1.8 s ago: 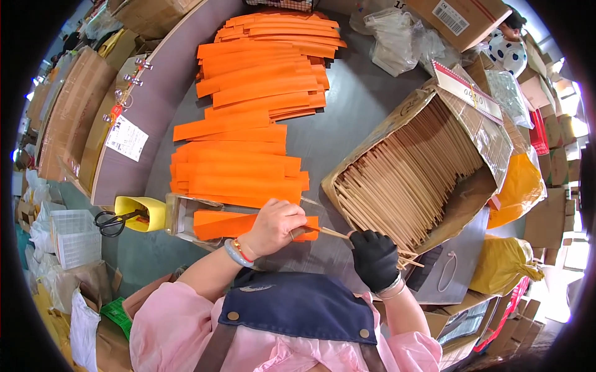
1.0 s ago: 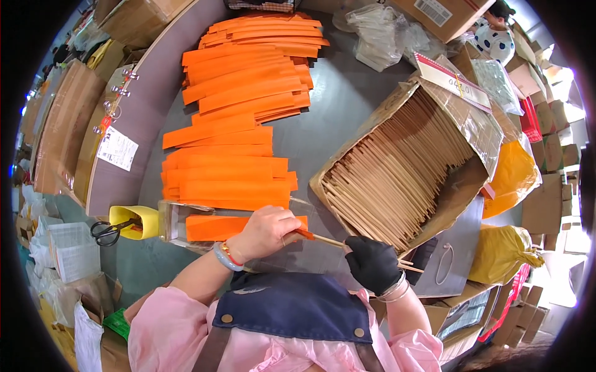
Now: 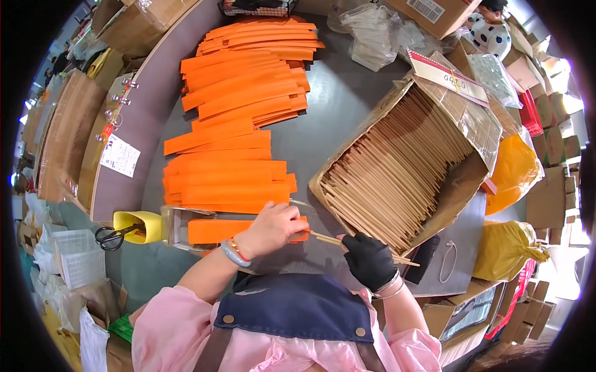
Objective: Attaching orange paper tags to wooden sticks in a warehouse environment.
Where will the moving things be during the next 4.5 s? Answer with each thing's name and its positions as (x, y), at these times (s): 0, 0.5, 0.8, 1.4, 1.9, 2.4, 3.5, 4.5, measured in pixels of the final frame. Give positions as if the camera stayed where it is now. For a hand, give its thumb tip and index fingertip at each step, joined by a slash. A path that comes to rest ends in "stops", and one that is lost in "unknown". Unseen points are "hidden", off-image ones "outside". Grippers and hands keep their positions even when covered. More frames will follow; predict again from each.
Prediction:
orange paper sleeve: (272, 232) (270, 236) (283, 246) (285, 230) (221, 194) (221, 194) hidden hidden
pair of wooden sticks: (363, 249) (350, 248) (340, 248) hidden hidden hidden hidden hidden
pair of wooden sticks: hidden hidden hidden hidden hidden hidden (374, 227) (353, 246)
left hand: (298, 235)/(301, 233) (301, 240)/(303, 232) (307, 247)/(313, 240) (320, 234)/(324, 227) (291, 237)/(293, 215) (292, 233)/(287, 219) (292, 236)/(282, 228) (292, 234)/(287, 227)
right hand: (344, 253)/(341, 239) (339, 252)/(338, 243) (345, 245)/(343, 237) (374, 227)/(379, 194) (374, 201)/(394, 175) (368, 222)/(379, 205) (374, 230)/(379, 221) (362, 251)/(361, 246)

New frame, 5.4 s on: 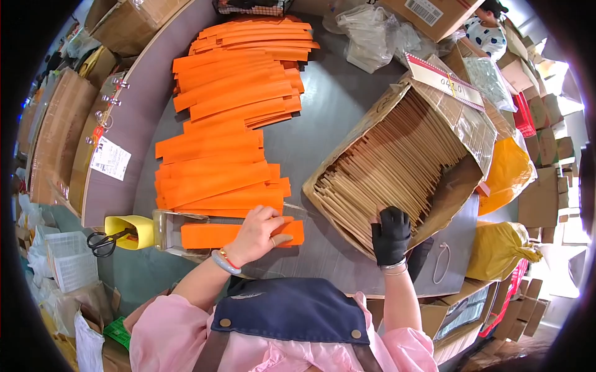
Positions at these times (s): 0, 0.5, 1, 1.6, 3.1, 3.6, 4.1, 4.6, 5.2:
orange paper sleeve: (242, 234) (243, 234) (251, 239) (231, 184) hidden hidden hidden hidden hidden
pair of wooden sticks: hidden (369, 234) (347, 245) hidden hidden hidden hidden hidden hidden
orange paper sleeve: hidden hidden hidden (245, 234) (265, 242) (228, 164) stops
left hand: (289, 238)/(284, 221) (287, 239)/(277, 230) (290, 241)/(285, 234) (282, 227)/(279, 213) (296, 250)/(294, 241) (278, 216)/(276, 204) (278, 240)/(275, 223) (280, 241)/(278, 226) (280, 236)/(283, 219)
right hand: (375, 221)/(380, 207) (380, 234)/(376, 224) (353, 252)/(343, 241) (370, 219)/(380, 203) (341, 261)/(337, 247) (383, 221)/(387, 210) (386, 221)/(391, 217) (391, 224)/(393, 220) (378, 343)/(389, 341)

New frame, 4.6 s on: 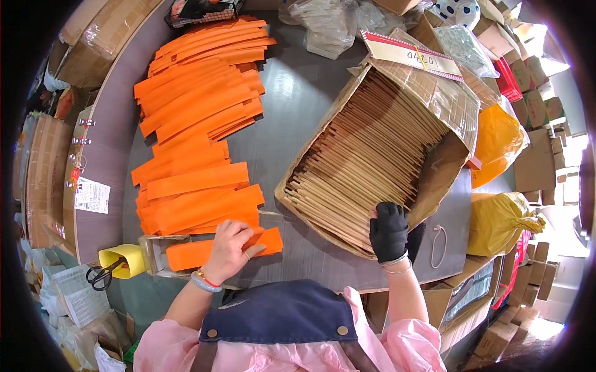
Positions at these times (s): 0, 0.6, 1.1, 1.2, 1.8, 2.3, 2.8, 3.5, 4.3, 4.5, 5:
orange paper sleeve: (224, 249) (225, 247) (225, 252) (224, 252) (227, 249) (243, 251) (201, 195) hidden hidden hidden hidden
pair of wooden sticks: hidden hidden hidden hidden (336, 235) (321, 249) hidden hidden hidden hidden hidden
orange paper sleeve: hidden hidden hidden hidden hidden hidden (225, 249) (228, 250) (196, 187) hidden hidden
left hand: (261, 249)/(257, 234) (261, 243)/(261, 226) (265, 244)/(260, 236) (270, 248)/(261, 235) (269, 247)/(261, 243) (275, 255)/(273, 247) (269, 245)/(264, 224) (267, 248)/(259, 241) (266, 239)/(261, 223) (270, 243)/(260, 232) (269, 246)/(260, 240)
right hand: (375, 214)/(376, 210) (386, 332)/(396, 328) (357, 223)/(360, 212) (357, 222)/(360, 212) (354, 242)/(346, 228) (332, 244)/(332, 220) (355, 213)/(356, 199) (343, 242)/(339, 236) (351, 217)/(357, 200) (354, 214)/(357, 206) (349, 241)/(345, 235)

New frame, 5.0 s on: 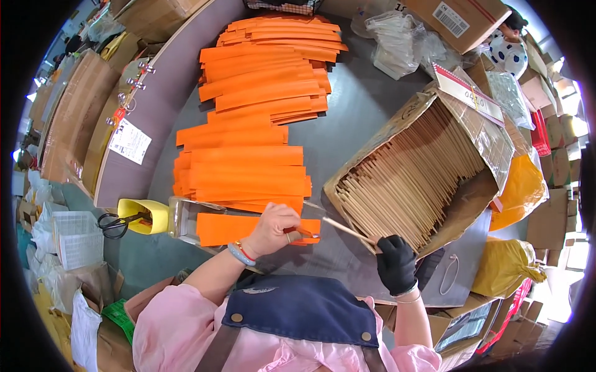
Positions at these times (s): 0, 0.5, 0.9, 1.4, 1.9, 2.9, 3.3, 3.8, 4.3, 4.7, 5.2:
orange paper sleeve: (260, 231) (262, 232) (281, 230) (235, 171) (235, 171) hidden hidden hidden hidden hidden hidden
pair of wooden sticks: (363, 238) (361, 250) (354, 240) hidden hidden hidden hidden hidden hidden hidden hidden
orange paper sleeve: hidden hidden hidden (259, 228) (260, 227) (248, 187) stops
orange paper sleeve: hidden hidden hidden hidden hidden (261, 228) (261, 227) (261, 228) (277, 252) (263, 234) (257, 235)
pair of wooden sticks: hidden hidden hidden hidden hidden hidden hidden (376, 239) (355, 239) (366, 247) (365, 250)
left hand: (303, 238)/(297, 230) (304, 237)/(300, 230) (312, 239)/(311, 232) (303, 240)/(304, 221) (306, 241)/(296, 230) (302, 218)/(304, 200) (303, 238)/(296, 224) (300, 236)/(295, 229) (308, 242)/(302, 234) (302, 238)/(302, 230) (305, 236)/(300, 226)
right hand: (380, 250)/(379, 243) (372, 257)/(368, 246) (366, 246)/(372, 225) (383, 231)/(390, 221) (391, 236)/(395, 228) (374, 240)/(382, 220) (386, 237)/(393, 234) (398, 250)/(397, 243) (368, 253)/(367, 241) (379, 260)/(379, 248) (377, 261)/(376, 249)

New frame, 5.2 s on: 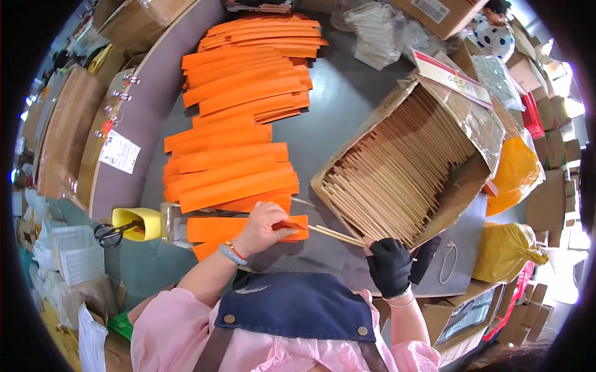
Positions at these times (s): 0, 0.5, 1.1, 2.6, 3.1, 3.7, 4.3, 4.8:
orange paper sleeve: (247, 234) (247, 235) (277, 217) (204, 128) (204, 128) (204, 128) hidden hidden
orange paper sleeve: hidden hidden (233, 229) (248, 228) (251, 227) (253, 229) (280, 232) hidden
left hand: (295, 232)/(289, 222) (294, 235)/(290, 230) (302, 227)/(307, 218) (293, 233)/(284, 226) (290, 228)/(287, 223) (293, 233)/(291, 227) (310, 239)/(317, 235) (280, 188)/(281, 176)
right hand: (369, 252)/(367, 241) (366, 245)/(365, 242) (333, 247)/(345, 215) (371, 248)/(359, 233) (375, 247)/(366, 236) (369, 248)/(369, 246) (361, 243)/(354, 232) (369, 211)/(377, 183)

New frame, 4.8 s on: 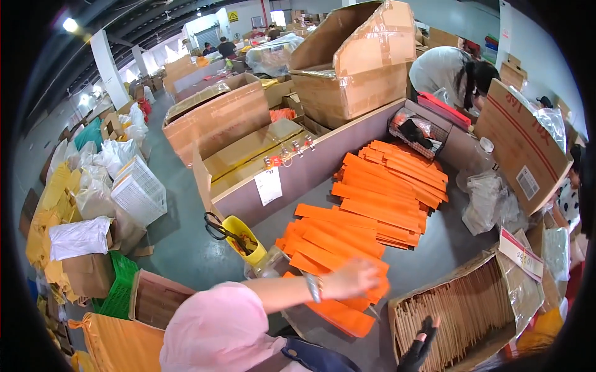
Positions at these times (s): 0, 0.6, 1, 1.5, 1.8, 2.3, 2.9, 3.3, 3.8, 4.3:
pile of orange paper sleeves: (365, 219) (385, 195) (395, 194) (386, 205) stops
orange paper sleeve: hidden (327, 304) (327, 304) (327, 304) (328, 305) (330, 307) (342, 254) stops
pair of wooden sticks: hidden hidden hidden hidden (408, 354) (385, 353) hidden hidden hidden hidden
orange paper sleeve: hidden hidden hidden hidden hidden hidden (327, 305) (327, 305) (327, 307) (346, 329)
pair of wooden sticks: hidden hidden hidden hidden hidden hidden hidden (403, 356) (391, 358) (380, 356)
left hand: (366, 291)/(373, 284) (363, 234)/(377, 208) (370, 227)/(383, 212) (350, 326)/(356, 314) (351, 326)/(351, 315) (351, 328)/(352, 320) (354, 321)/(361, 309) (352, 329)/(357, 315) (351, 325)/(351, 318) (359, 344)/(364, 337)
right hand: (416, 337)/(432, 320) (433, 361)/(445, 352) (412, 351)/(433, 338) (407, 356)/(412, 354) (414, 362)/(417, 356) (392, 362)/(393, 352) (400, 359)/(411, 351) (410, 361)/(412, 359) outside/(400, 359) (379, 360)/(383, 347)

